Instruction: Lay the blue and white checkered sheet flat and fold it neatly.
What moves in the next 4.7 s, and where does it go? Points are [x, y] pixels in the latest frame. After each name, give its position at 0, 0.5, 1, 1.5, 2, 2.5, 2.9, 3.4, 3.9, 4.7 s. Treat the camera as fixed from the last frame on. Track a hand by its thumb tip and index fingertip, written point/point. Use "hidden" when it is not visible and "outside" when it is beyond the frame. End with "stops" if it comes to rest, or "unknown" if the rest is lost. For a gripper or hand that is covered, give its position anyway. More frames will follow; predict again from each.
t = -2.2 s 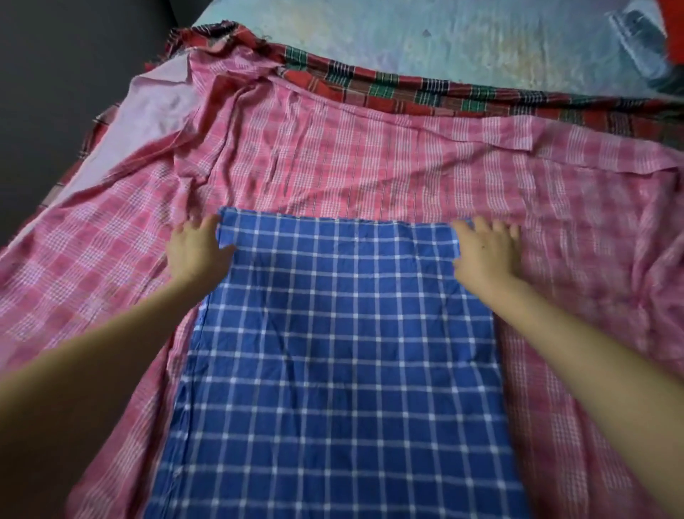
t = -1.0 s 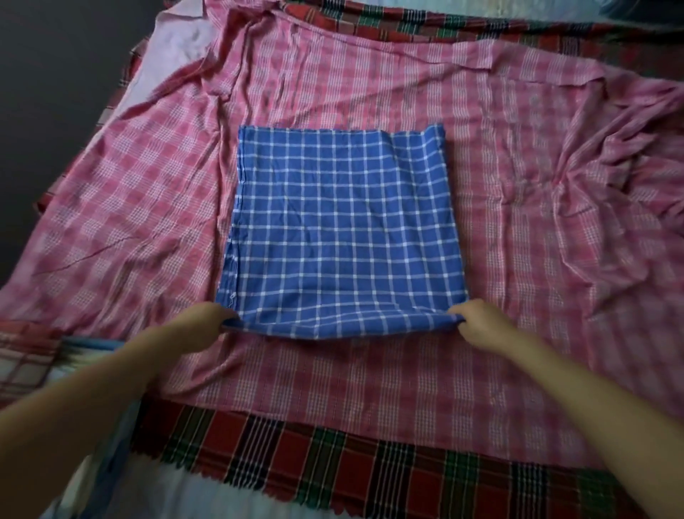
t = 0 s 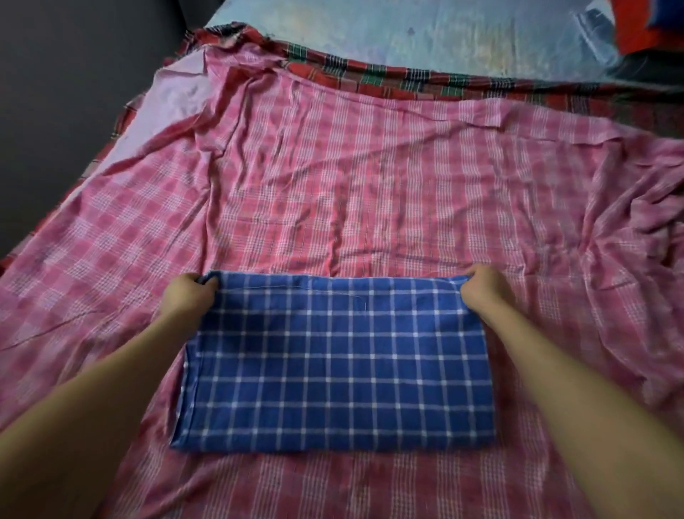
blue and white checkered sheet: [338, 362] [331, 366] [332, 354] [293, 346] [299, 357] [270, 346] [255, 341] [242, 347] [201, 413] outside
left hand: [213, 279]/[209, 288] [337, 319]/[333, 291] [368, 436]/[362, 402] [288, 326]/[290, 333] [308, 297]/[295, 293] [216, 337]/[220, 345] [185, 394]/[175, 393] [110, 426]/[155, 443] outside outside
right hand: [474, 286]/[467, 280] [429, 330]/[438, 312] [445, 372]/[463, 373] [295, 397]/[291, 356] [359, 344]/[375, 330] [257, 345]/[291, 297] [228, 367]/[263, 338] [191, 401]/[229, 399] [126, 518]/[148, 513] outside/[37, 497]

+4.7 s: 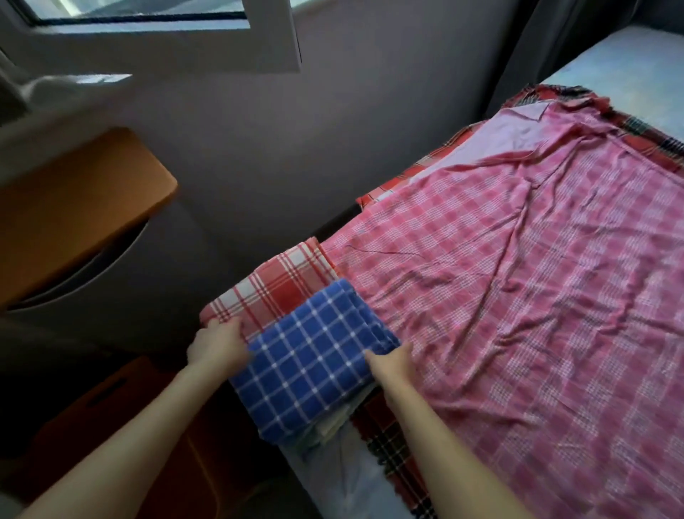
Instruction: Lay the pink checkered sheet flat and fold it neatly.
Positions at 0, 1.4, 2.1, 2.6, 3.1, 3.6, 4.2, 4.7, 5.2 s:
blue and white checkered sheet: [312, 358] [334, 362] [334, 362] [334, 362] [334, 362] [334, 362] [334, 362] hidden hidden
pink checkered sheet: [545, 300] [503, 241] [597, 283] outside outside outside outside outside outside
left hand: [256, 347]/[241, 329] [339, 226]/[335, 232] [501, 149]/[510, 152] [581, 220]/[630, 223] [605, 262]/[601, 252] outside unknown
right hand: [362, 349]/[388, 342] [446, 312]/[474, 278] [490, 197]/[483, 211] [632, 210]/[624, 251] [634, 278]/[625, 297] outside outside outside outside

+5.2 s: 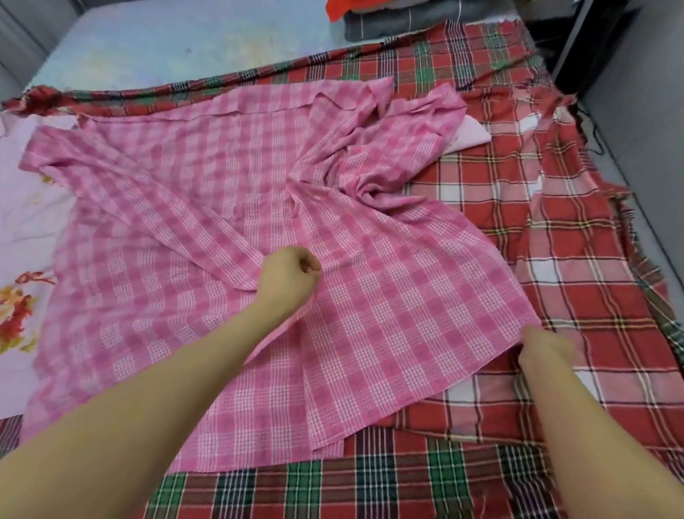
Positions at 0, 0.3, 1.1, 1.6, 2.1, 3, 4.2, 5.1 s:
pink checkered sheet: [289, 241] [283, 233] [254, 233] [223, 228] [247, 232] [258, 236] [233, 267] hidden
pale pink floral sheet: [24, 268] [24, 268] [386, 324] [383, 324] [499, 315] outside stops
left hand: [310, 271]/[318, 271] [310, 261]/[317, 260] [236, 248]/[241, 242] [235, 265]/[242, 261] [263, 272]/[271, 268] [249, 278]/[253, 272] [205, 313]/[198, 311] unknown
right hand: [524, 334]/[528, 342] [517, 329]/[521, 338] [388, 384]/[381, 367] [359, 402]/[350, 374] [508, 333]/[530, 348] [398, 436]/[384, 406] [305, 335]/[307, 330] unknown

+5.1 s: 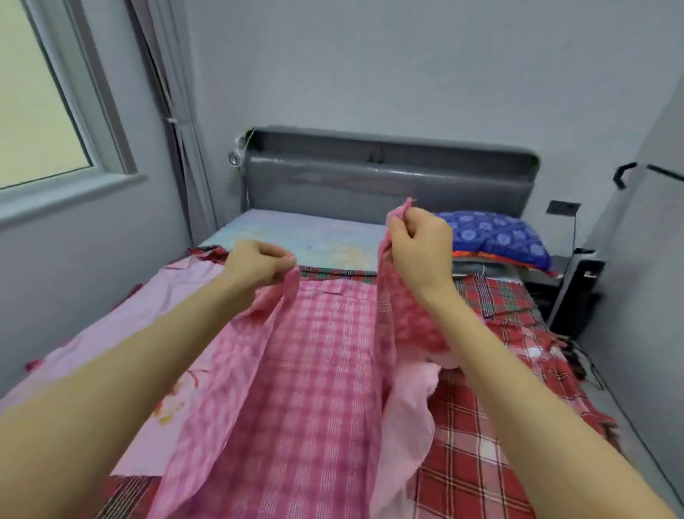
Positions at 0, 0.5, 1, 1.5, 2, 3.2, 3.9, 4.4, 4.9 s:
pink checkered sheet: [315, 391] [148, 337] [121, 363] [141, 359] [127, 312] [111, 184] [36, 334] [83, 321] [133, 285]
left hand: [295, 264]/[296, 264] [180, 145]/[182, 155] [168, 195]/[167, 205] [177, 192]/[171, 204] [135, 149]/[120, 145] [63, 117]/[44, 143] [38, 96]/[23, 67] [55, 126]/[26, 133] [123, 205]/[104, 224]
right hand: [395, 210]/[392, 242] [216, 149]/[220, 201] [160, 206]/[170, 201] [165, 210]/[180, 173] [109, 2]/[137, 41] outside outside/[31, 149] outside outside

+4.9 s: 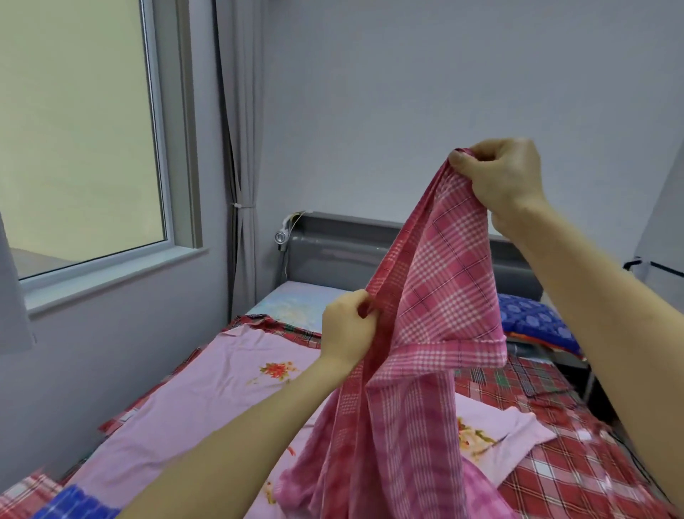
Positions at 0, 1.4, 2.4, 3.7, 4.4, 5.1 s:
pink checkered sheet: [422, 358] [394, 329] [405, 208] [364, 490] [381, 504] outside
left hand: [375, 305]/[368, 317] [288, 219]/[291, 221] [312, 105]/[309, 104] outside outside outside
right hand: [447, 152]/[449, 170] [526, 216]/[531, 229] [542, 135]/[542, 134] outside outside outside

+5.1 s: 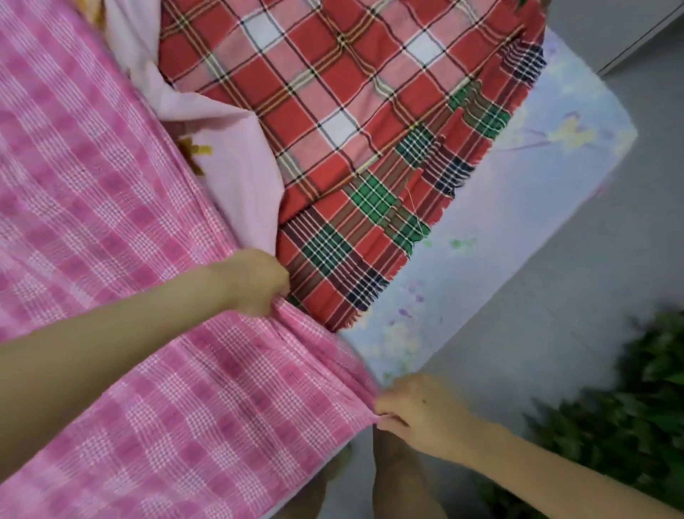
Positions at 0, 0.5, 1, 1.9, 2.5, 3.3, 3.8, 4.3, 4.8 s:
pink checkered sheet: [150, 369] [139, 385] [179, 373] [164, 380] [199, 341] outside outside outside outside
left hand: [275, 304]/[275, 297] [255, 341]/[261, 340] [322, 260]/[323, 257] [240, 318]/[249, 314] [280, 226]/[279, 225] [102, 94]/[120, 104] [0, 77]/[21, 87] outside outside
right hand: [373, 424]/[391, 427] [299, 374]/[299, 366] [391, 362]/[408, 359] [339, 383]/[349, 397] [408, 345]/[417, 352] [152, 77]/[166, 87] [78, 27]/[89, 28] [29, 8]/[29, 0] [38, 28]/[64, 41]

